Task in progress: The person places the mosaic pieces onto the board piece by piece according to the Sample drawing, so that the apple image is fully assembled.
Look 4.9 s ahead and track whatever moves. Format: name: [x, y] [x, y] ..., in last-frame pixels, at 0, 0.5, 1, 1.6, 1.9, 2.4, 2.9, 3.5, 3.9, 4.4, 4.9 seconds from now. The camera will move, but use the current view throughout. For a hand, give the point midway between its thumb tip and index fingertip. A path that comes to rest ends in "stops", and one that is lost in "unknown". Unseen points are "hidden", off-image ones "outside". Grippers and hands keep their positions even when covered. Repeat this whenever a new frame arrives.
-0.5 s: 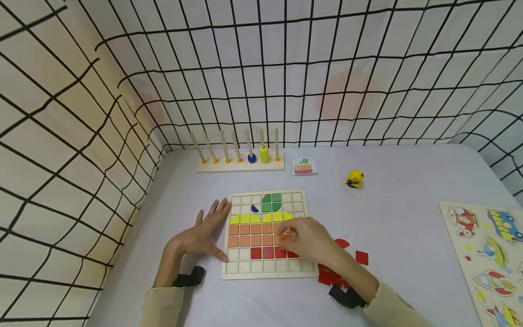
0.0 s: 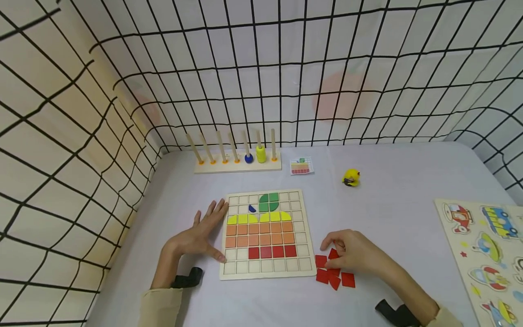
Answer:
red square tile: [321, 261] [325, 245] [326, 238] [270, 249] [246, 254] stops
right hand: [326, 259] [331, 248] [332, 241] [276, 248] [253, 254] [247, 254] [246, 255] [319, 235] [347, 244] [338, 253] [339, 251]

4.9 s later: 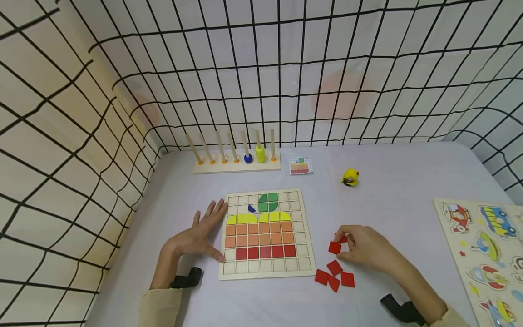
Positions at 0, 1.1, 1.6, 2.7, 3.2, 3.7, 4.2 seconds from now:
red square tile: [334, 247] [231, 254] stops
red quarter-circle tile: [342, 239] [342, 239] [342, 239] [334, 239] [330, 243] [325, 244] [291, 263]
right hand: [339, 250] [239, 254] [237, 254] [343, 246] [335, 244] [324, 248] [293, 264]

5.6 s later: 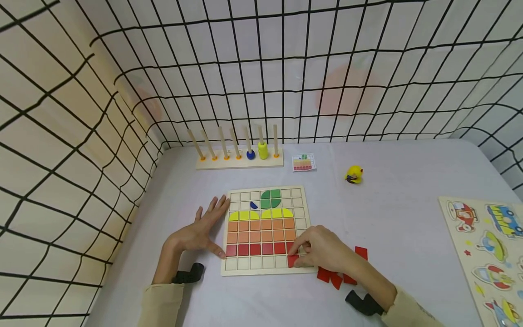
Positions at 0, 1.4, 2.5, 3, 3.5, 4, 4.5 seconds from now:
red square tile: hidden [333, 246] [280, 261] stops
red square tile: [349, 280] [349, 280] hidden hidden [349, 274] [346, 261] [340, 253]
right hand: [294, 260] [338, 247] [285, 261] [295, 253] [347, 272] [350, 264] [344, 256]

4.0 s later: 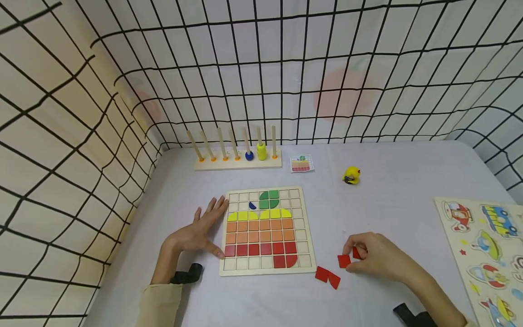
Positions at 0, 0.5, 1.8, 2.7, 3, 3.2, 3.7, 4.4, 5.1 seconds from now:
red square tile: [344, 261] [338, 252] [268, 261] stops
red square tile: [322, 273] [322, 273] [322, 273] [322, 273] [322, 273] [322, 273] [321, 257] [255, 262] [254, 263]
right hand: [347, 263] [342, 255] [270, 260] [325, 256] [331, 275] [326, 273] [326, 262] [263, 260] [258, 262]

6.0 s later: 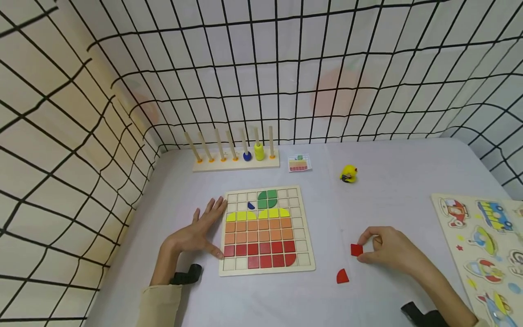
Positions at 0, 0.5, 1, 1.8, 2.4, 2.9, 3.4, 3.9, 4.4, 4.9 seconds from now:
red square tile: [356, 250] [346, 244] [341, 243] [249, 254] [243, 262] stops
red quarter-circle tile: [342, 276] [342, 276] [342, 276] [342, 276] [342, 276] [342, 276] [335, 275] [336, 260] [328, 259] [285, 256]
right hand: [358, 251] [354, 247] [345, 244] [256, 255] [247, 261] [251, 259] [336, 270] [346, 263] [339, 263] [297, 258]

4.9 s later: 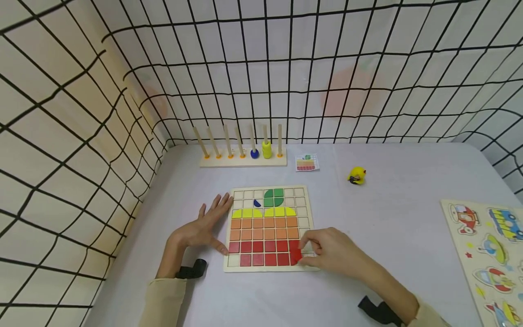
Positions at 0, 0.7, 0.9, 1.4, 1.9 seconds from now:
red quarter-circle tile: [297, 255] [235, 259] stops
right hand: [303, 257] [242, 260] stops

